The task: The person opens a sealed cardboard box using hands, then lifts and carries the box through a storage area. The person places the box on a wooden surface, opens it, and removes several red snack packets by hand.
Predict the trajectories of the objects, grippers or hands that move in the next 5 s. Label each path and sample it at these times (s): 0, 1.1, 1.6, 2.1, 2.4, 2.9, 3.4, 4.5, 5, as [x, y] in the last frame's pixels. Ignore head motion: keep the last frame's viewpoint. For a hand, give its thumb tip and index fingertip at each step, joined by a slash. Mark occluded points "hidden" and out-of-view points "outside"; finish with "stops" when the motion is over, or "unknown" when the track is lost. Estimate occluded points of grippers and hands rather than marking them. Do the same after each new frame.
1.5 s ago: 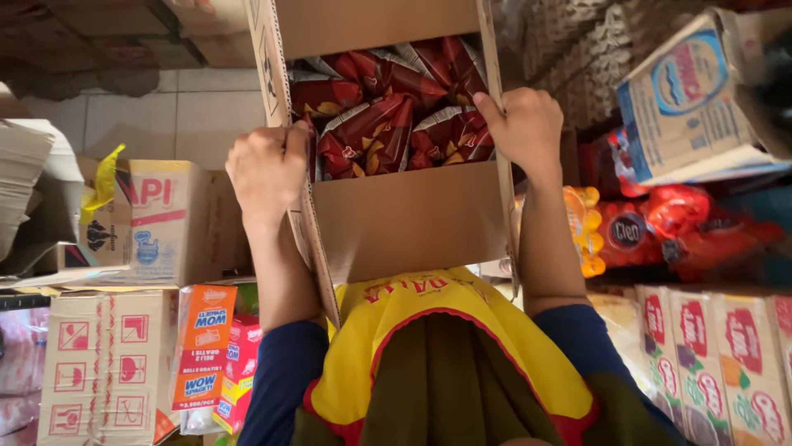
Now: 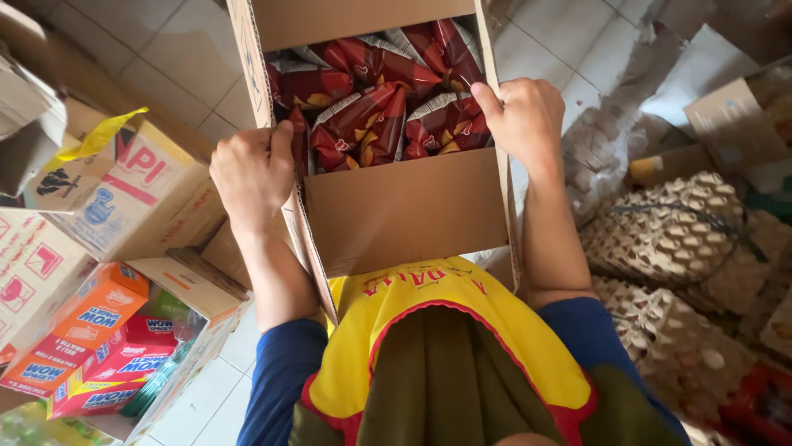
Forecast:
Qtela cardboard box: [384, 130] [264, 1] outside outside outside outside outside outside outside
left hand: [285, 120]/[276, 153] outside/[152, 36] outside outside outside outside outside outside outside
right hand: [474, 87]/[503, 114] outside outside outside outside outside outside outside outside

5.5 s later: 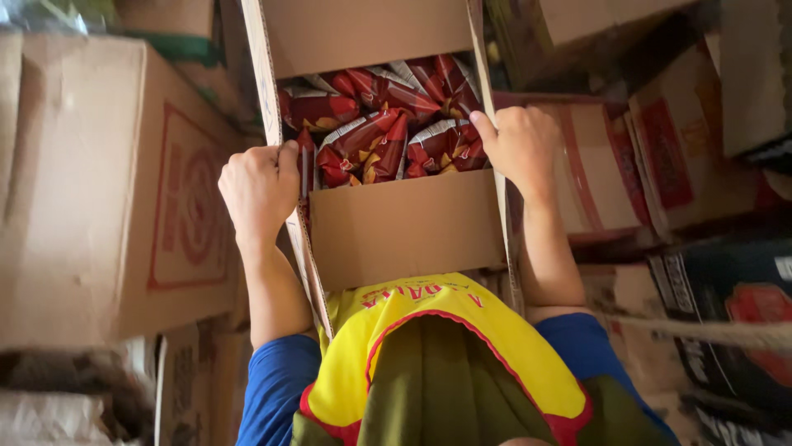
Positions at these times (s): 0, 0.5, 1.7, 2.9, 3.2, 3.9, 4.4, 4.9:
Qtela cardboard box: [387, 142] [363, 40] outside outside outside outside outside outside
left hand: [291, 138]/[283, 169] [269, 10]/[258, 42] outside outside outside outside outside outside
right hand: [474, 115]/[501, 134] [450, 29]/[474, 58] outside outside outside outside outside outside

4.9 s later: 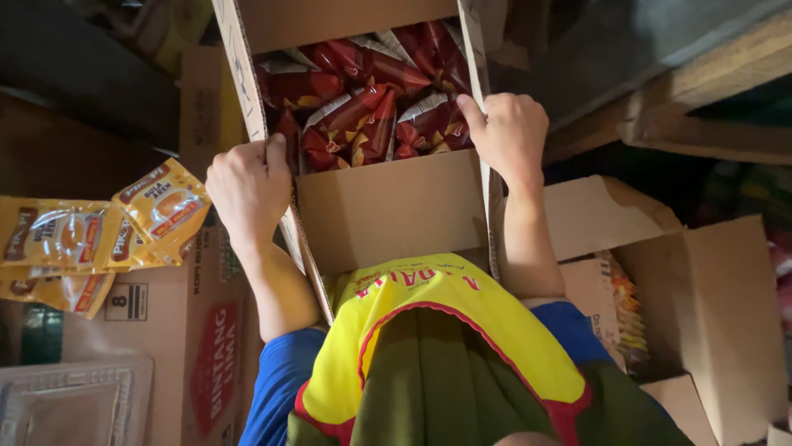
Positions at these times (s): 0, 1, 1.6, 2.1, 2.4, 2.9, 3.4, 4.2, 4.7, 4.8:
Qtela cardboard box: [374, 124] outside outside outside outside outside outside outside outside outside
left hand: [277, 133]/[272, 165] outside/[243, 2] outside outside outside outside outside outside outside outside
right hand: [459, 98]/[486, 124] outside/[472, 18] outside outside outside outside outside outside outside outside

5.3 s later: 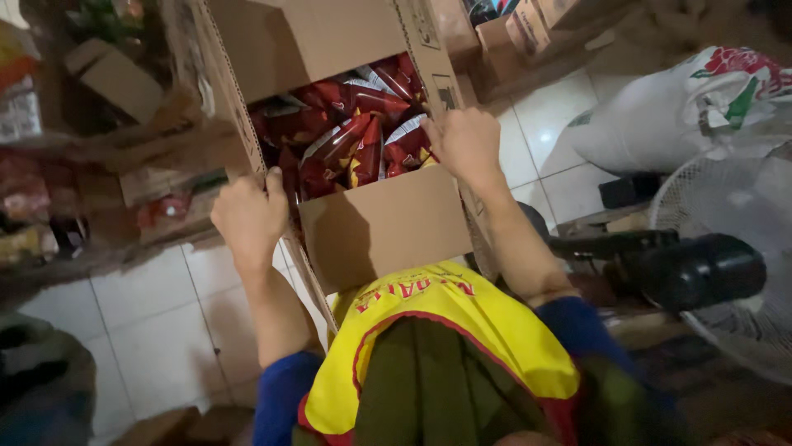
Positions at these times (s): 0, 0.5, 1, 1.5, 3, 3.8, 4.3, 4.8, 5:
Qtela cardboard box: [350, 139] [312, 42] outside outside outside outside outside stops
left hand: [274, 168]/[267, 186] [232, 57]/[224, 79] outside/[258, 9] outside outside outside outside outside outside
right hand: [422, 120]/[444, 135] [389, 35]/[400, 50] outside outside outside outside outside outside outside

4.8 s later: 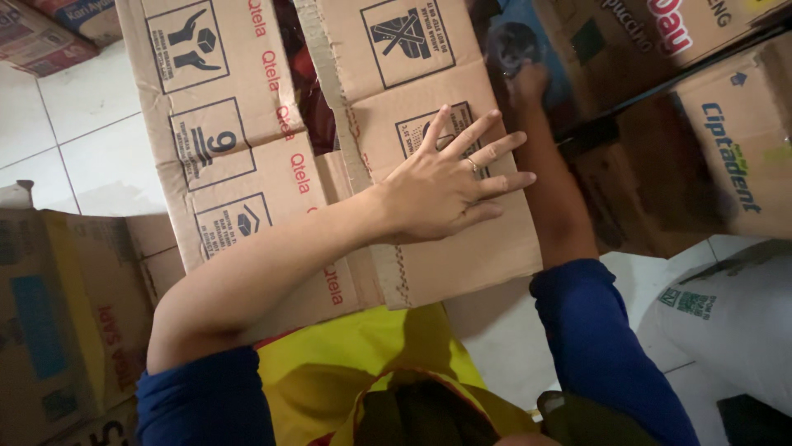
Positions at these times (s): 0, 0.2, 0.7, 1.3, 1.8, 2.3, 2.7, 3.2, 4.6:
Qtela cardboard box: [337, 139] [331, 150] [319, 170] [300, 106] [242, 42] [202, 72] outside hidden hidden
left hand: [502, 210]/[529, 177] [503, 215]/[530, 181] [505, 221]/[533, 185] [508, 219]/[511, 167] [394, 192]/[444, 184] [305, 246]/[350, 208] [319, 222]/[321, 216] [122, 318]/[205, 254] [259, 200]/[206, 149]
right hand: [507, 48]/[519, 41] [507, 44]/[514, 44] [523, 47]/[523, 51] [441, 54]/[460, 11] [407, 98]/[437, 40] [333, 185]/[396, 115] [314, 129]/[350, 77] [167, 225]/[183, 198] [224, 216]/[279, 204]

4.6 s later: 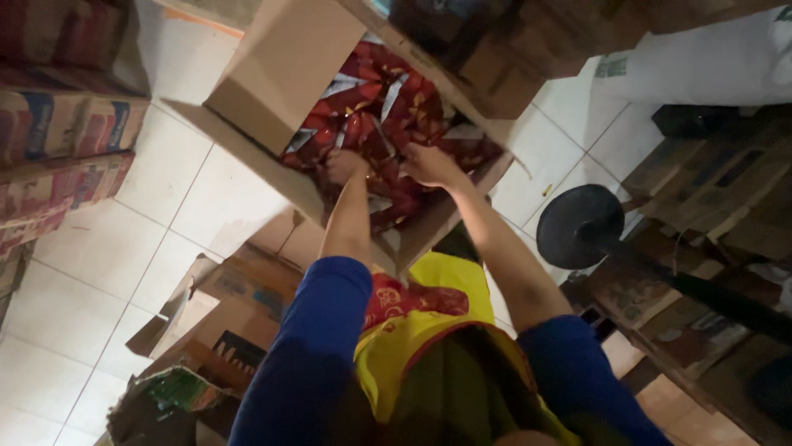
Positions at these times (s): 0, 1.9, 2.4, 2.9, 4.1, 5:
bunch of red Qtela snack packets: [375, 151] [314, 108] [308, 130] [354, 36] outside outside
left hand: [367, 155]/[327, 148] [229, 164]/[152, 125] unknown
right hand: [391, 165]/[396, 150] [342, 95]/[373, 35] [309, 119]/[307, 106] [398, 66]/[358, 59] [381, 54]/[348, 89] [337, 116]/[306, 115]

